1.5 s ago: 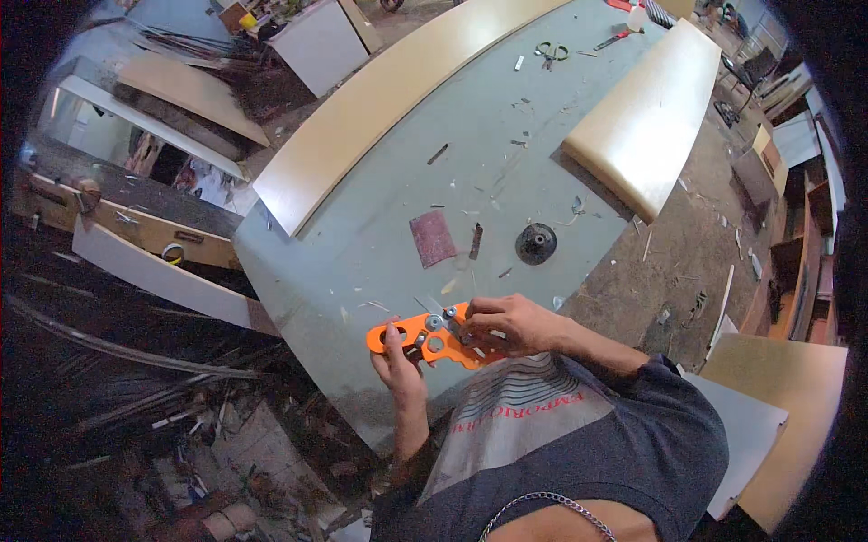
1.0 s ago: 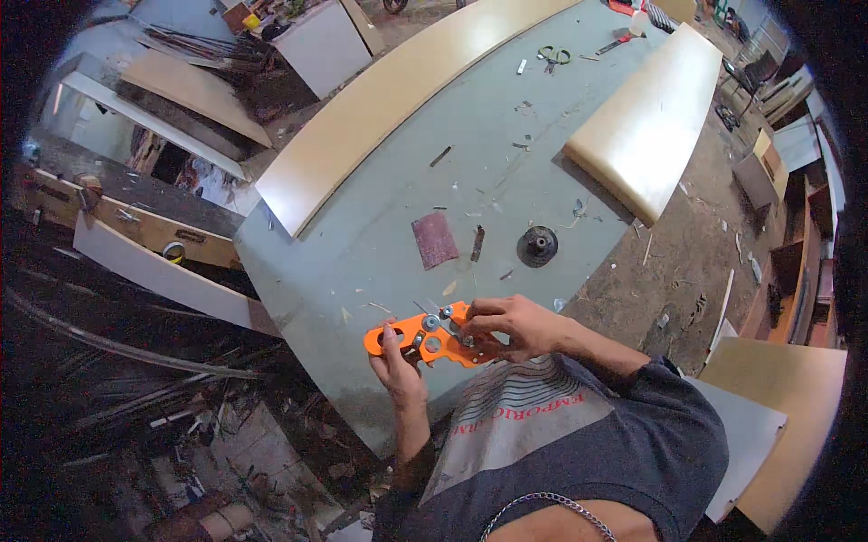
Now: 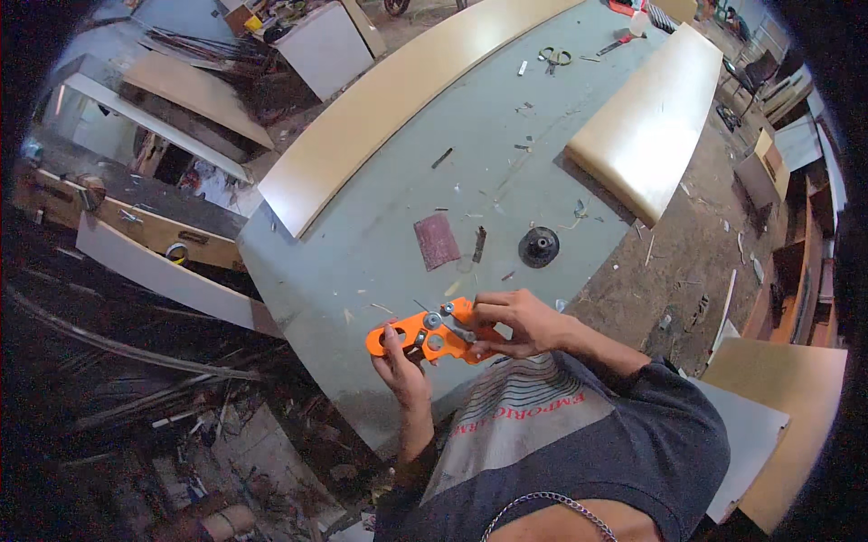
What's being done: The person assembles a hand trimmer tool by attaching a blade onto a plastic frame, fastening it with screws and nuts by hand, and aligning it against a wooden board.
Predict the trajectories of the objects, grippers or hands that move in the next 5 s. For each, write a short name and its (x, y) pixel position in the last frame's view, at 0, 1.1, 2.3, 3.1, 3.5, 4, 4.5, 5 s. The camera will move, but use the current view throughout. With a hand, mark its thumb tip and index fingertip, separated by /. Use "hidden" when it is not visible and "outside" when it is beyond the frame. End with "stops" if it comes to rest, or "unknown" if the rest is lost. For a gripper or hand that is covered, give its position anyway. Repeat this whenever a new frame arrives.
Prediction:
orange hand trimmer with metal blade: (430, 332) (497, 274) (676, 214) (678, 201) (683, 202) (652, 185) (555, 204) (500, 245)
left hand: (381, 330)/(389, 322) (485, 314)/(476, 297) (538, 300)/(532, 285) (621, 228)/(623, 197) (618, 245)/(623, 209) (637, 194)/(628, 189) (547, 232)/(540, 221) (498, 289)/(491, 267)
right hand: (485, 351)/(475, 328) (507, 270)/(494, 275) (688, 212)/(676, 217) (687, 201)/(676, 203) (687, 199)/(681, 203) (663, 197)/(650, 195) (597, 222)/(601, 200) (514, 274)/(499, 261)

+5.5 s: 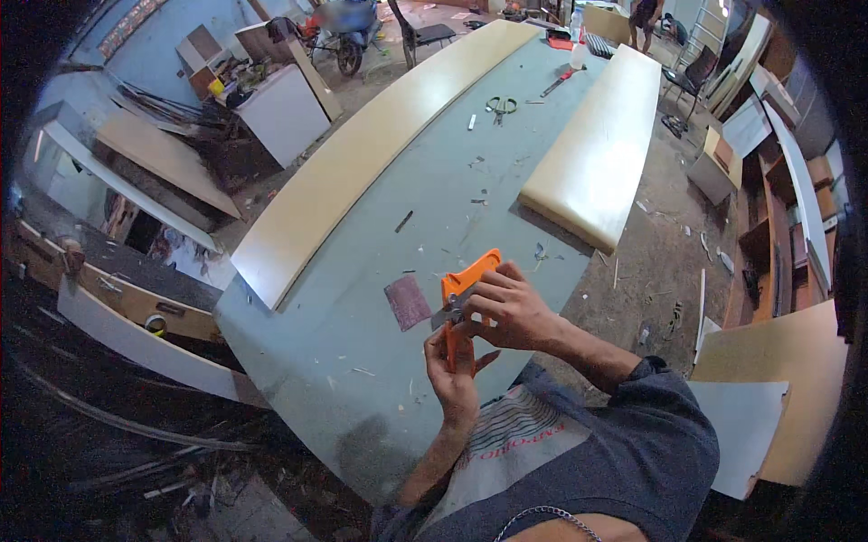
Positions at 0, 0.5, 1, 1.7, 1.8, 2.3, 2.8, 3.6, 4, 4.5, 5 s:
orange hand trimmer with metal blade: (460, 301) (458, 299) (459, 302) (452, 306) (451, 306) (450, 306) (456, 309) (448, 309) stops
left hand: (463, 343)/(450, 325) (460, 342)/(450, 325) (464, 343)/(451, 327) (453, 345)/(444, 330) (450, 346)/(441, 331) (457, 348)/(443, 332) (464, 354)/(446, 333) (458, 356)/(441, 339) (448, 356)/(434, 340) (446, 356)/(431, 340) (455, 356)/(437, 339)
right hand: (466, 326)/(464, 312) (468, 325)/(462, 309) (470, 323)/(467, 312) (470, 329)/(462, 311) (468, 336)/(462, 319) (465, 332)/(458, 319) (461, 338)/(463, 317) (463, 349)/(460, 322) (467, 348)/(456, 322) (460, 348)/(462, 335) (458, 335)/(449, 319)

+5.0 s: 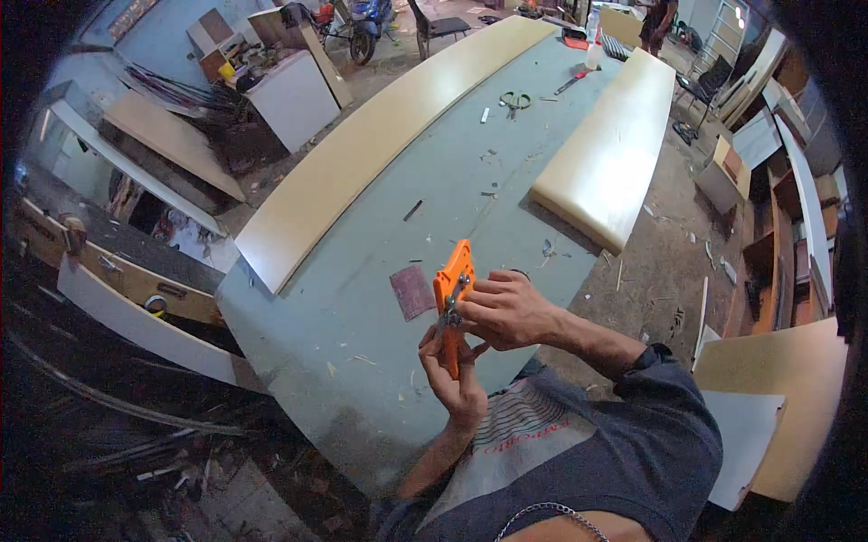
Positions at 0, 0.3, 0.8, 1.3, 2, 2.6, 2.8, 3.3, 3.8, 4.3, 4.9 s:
orange hand trimmer with metal blade: (453, 301) (454, 304) (456, 307) (474, 310) (481, 316) (484, 310) (484, 310) (486, 310) (487, 312) (481, 305) (467, 312)
left hand: (462, 347)/(445, 328) (470, 349)/(448, 330) (469, 351)/(450, 332) (485, 351)/(469, 329) (484, 351)/(472, 327) (487, 349)/(474, 328) (488, 347)/(477, 330) (488, 349)/(477, 330) (489, 349)/(477, 328) (482, 343)/(472, 323) (467, 349)/(452, 331)
right hand: (466, 326)/(458, 309) (468, 330)/(464, 314) (465, 325)/(473, 313) (475, 306)/(484, 297) (482, 306)/(485, 262) (484, 303)/(496, 299) (484, 302)/(489, 294) (483, 300)/(487, 293) (484, 302)/(488, 297) (483, 310)/(490, 290) (496, 288)/(503, 287)

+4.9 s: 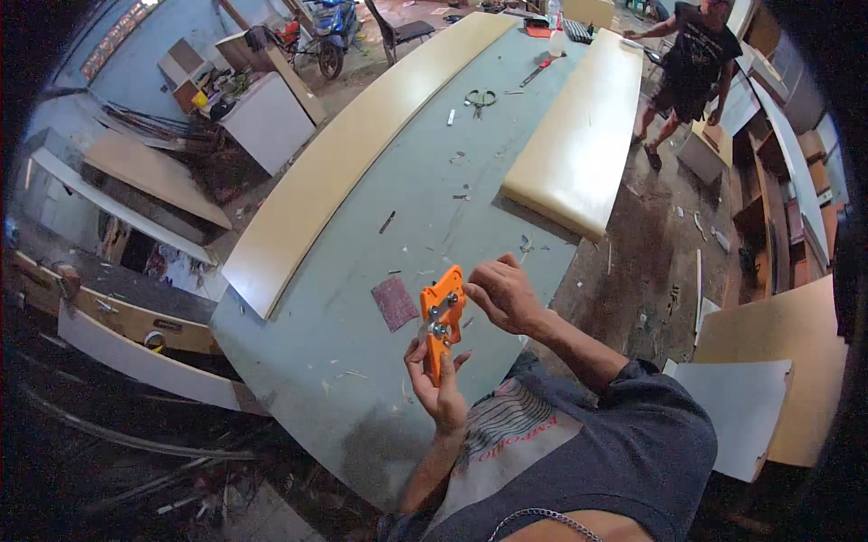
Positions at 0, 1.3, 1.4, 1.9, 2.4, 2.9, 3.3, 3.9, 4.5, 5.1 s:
orange hand trimmer with metal blade: (441, 318) (432, 339) (432, 340) (424, 336) (421, 341) (421, 339) (420, 342) stops
left hand: (444, 355)/(429, 338) (425, 373)/(417, 357) (424, 373)/(418, 358) (424, 374)/(415, 359) (429, 378)/(415, 364) (435, 375)/(420, 364) (431, 371)/(418, 360) stops
right hand: (466, 292)/(474, 290) (443, 321)/(438, 288) (442, 322)/(437, 291) (439, 330)/(445, 297) (438, 362)/(430, 343) (428, 358)/(432, 350) (428, 355)/(429, 343) (432, 357)/(423, 339) (420, 349)/(421, 329) (425, 345)/(417, 322)

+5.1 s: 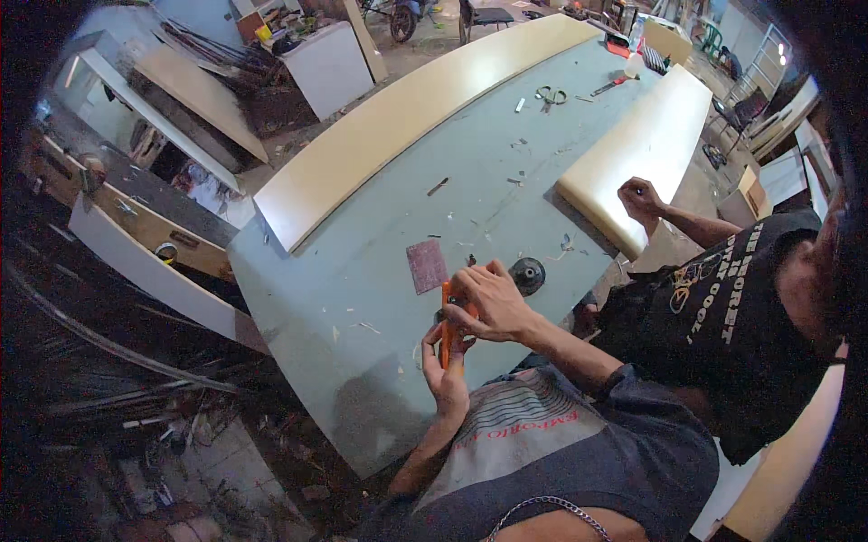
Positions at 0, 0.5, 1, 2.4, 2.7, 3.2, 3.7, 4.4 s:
right hand: (456, 312)/(455, 288) (472, 291)/(478, 265) (464, 300)/(474, 265) (472, 300)/(474, 289) (467, 301)/(471, 283) (465, 300)/(464, 284) (461, 302)/(464, 288) (461, 305)/(459, 296)

